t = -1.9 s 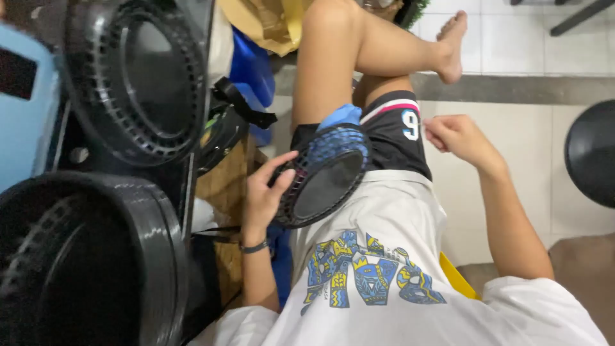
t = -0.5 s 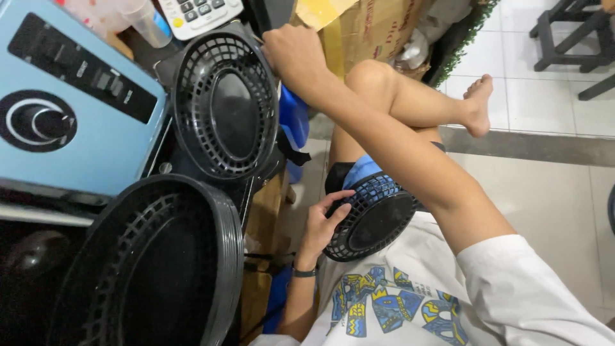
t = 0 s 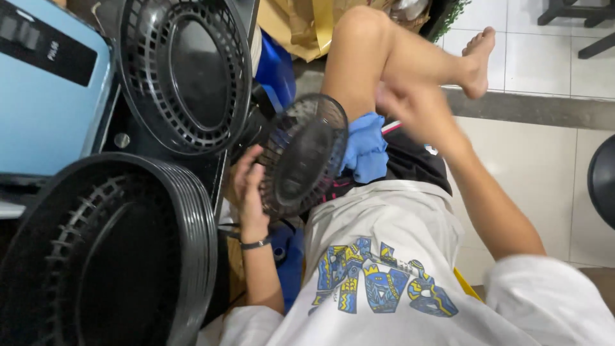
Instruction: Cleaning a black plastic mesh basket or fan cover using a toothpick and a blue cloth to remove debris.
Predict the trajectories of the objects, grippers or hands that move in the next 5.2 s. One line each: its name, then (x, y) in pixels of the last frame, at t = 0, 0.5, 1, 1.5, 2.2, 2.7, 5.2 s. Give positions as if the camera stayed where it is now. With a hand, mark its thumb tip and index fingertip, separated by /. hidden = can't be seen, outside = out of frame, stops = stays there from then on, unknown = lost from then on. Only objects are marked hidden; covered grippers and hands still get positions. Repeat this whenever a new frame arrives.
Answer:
black oval plastic mesh basket: (302, 156) (320, 126) (387, 112) (379, 113) (366, 100) (356, 106) (324, 148)
blue cloth: (364, 147) (478, 101) (363, 168) (348, 254) (389, 228) (391, 208) (373, 200)
left hand: (260, 165)/(259, 147) (281, 144)/(297, 138) (348, 130)/(354, 141) (347, 113)/(351, 128) (330, 114)/(324, 141) (317, 119)/(318, 138) (286, 180)/(296, 159)
right hand: (368, 93)/(371, 81) (478, 111)/(500, 103) (407, 184)/(394, 178) (477, 251)/(446, 227) (409, 239)/(391, 221) (431, 207)/(416, 184) unknown

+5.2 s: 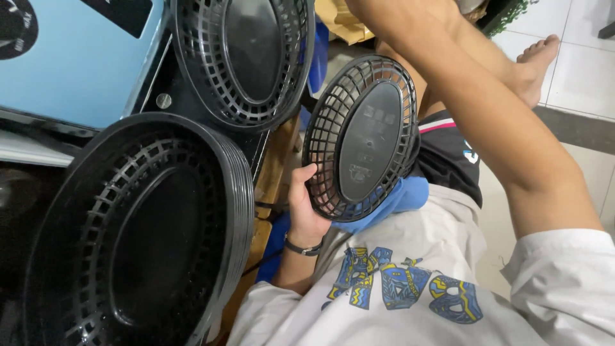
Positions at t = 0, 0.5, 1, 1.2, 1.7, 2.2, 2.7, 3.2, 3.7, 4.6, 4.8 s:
black oval plastic mesh basket: (361, 137) (365, 144) (365, 148) (363, 147) (383, 150) (436, 182) (436, 185) (443, 188) (441, 191) (447, 191) (452, 186)
wooden toothpick: hidden hidden hidden hidden hidden (477, 159) (465, 144) (461, 144) (450, 156) (435, 166) (423, 178)
left hand: (316, 164)/(329, 144) (321, 161)/(334, 145) (323, 160)/(341, 145) (321, 158)/(340, 143) (318, 153)/(350, 147) (371, 152)/(416, 165) (379, 161)/(410, 167) (395, 166)/(420, 167) (400, 163)/(426, 166) (402, 162)/(427, 171) (401, 161)/(421, 171)

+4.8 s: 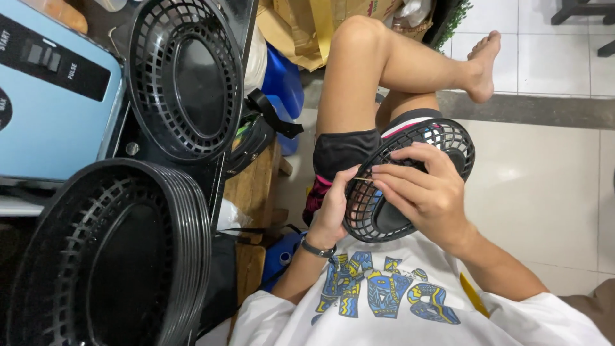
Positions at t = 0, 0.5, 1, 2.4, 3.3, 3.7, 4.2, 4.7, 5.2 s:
black oval plastic mesh basket: (404, 183) (395, 184) (404, 181) (391, 186) (391, 177) (392, 179) (392, 177) (393, 176) (403, 170)
wooden toothpick: (367, 179) (382, 155) (368, 180) hidden (383, 148) (384, 147) (404, 132) (422, 119) (426, 138)
right hand: (383, 178)/(381, 178) (394, 159)/(391, 159) (378, 180)/(375, 180) (383, 171)/(382, 170) (391, 152)/(389, 153) (395, 148)/(393, 149) (420, 115)/(419, 117) (428, 116)/(426, 117) (458, 110)/(452, 113)

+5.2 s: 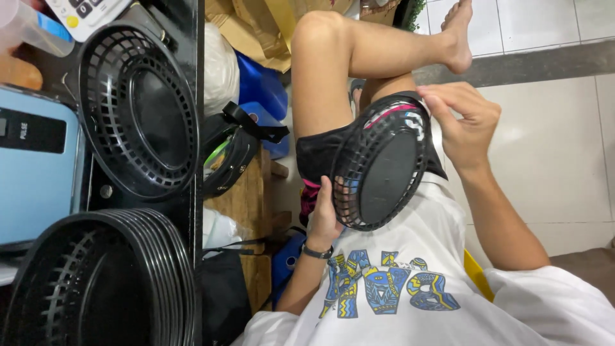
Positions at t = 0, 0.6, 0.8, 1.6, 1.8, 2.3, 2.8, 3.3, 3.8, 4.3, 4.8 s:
black oval plastic mesh basket: (381, 161) (363, 180) (366, 173) (372, 191) (373, 193) (374, 200) stops
wooden toothpick: (396, 126) (403, 150) (402, 148) (398, 143) (398, 146) (410, 157) (410, 161) (414, 167) (407, 163) stops
left hand: (322, 171)/(355, 176) (326, 153)/(341, 143) (338, 133)/(345, 150) (342, 169)/(351, 181) (345, 174)/(351, 190) (342, 184)/(347, 202) (342, 187)/(347, 205) (344, 194)/(349, 210) stops
right hand: (423, 92)/(418, 96) (395, 130)/(390, 127) (414, 115)/(410, 114) (404, 140)/(402, 140) (404, 139)/(398, 143) (400, 151)/(393, 154) (399, 155)/(393, 159) (399, 162)/(394, 167) (402, 159)/(395, 164) (397, 162)/(392, 166) (397, 161)/(392, 167)

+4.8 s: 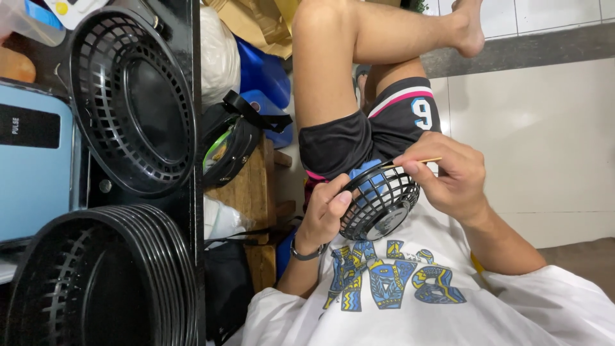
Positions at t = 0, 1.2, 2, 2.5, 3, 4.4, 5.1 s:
wooden toothpick: (414, 162) (416, 158) (408, 165) (401, 165) (398, 164) (412, 174) (414, 171)
left hand: (349, 188)/(354, 206) (349, 189)/(355, 205) (342, 182)/(349, 197) (339, 180)/(347, 196) (339, 179)/(346, 196) (359, 196)/(356, 210) (359, 194)/(354, 211)
right hand: (405, 157)/(399, 162) (407, 156)/(401, 160) (395, 159)/(391, 157) (389, 157)/(388, 158) (389, 156)/(386, 157) (400, 173)/(397, 165) (400, 166)/(395, 164)

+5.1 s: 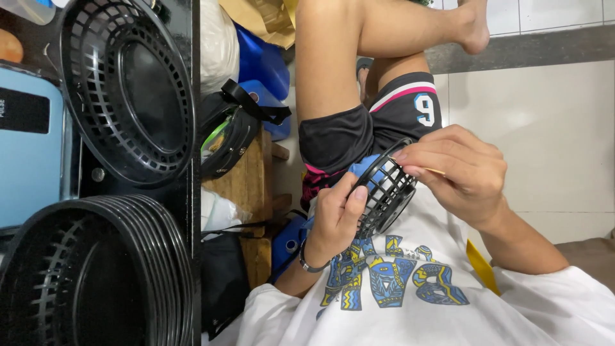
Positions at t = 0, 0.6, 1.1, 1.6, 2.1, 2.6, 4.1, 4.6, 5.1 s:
wooden toothpick: (421, 167) (420, 166) (416, 167) (409, 167) (408, 158) (411, 159) (410, 161) (414, 161) (409, 158)
left hand: (362, 190)/(356, 206) (362, 190)/(359, 204) (361, 189)/(362, 203) (355, 184)/(360, 200) stops
right hand: (406, 162)/(401, 160) (408, 163)/(400, 159) (404, 162)/(397, 159) (394, 158)/(389, 157) (395, 153)/(389, 153) (395, 153)/(390, 156) (394, 152)/(389, 151) (398, 154)/(394, 155) (391, 153)/(387, 153)

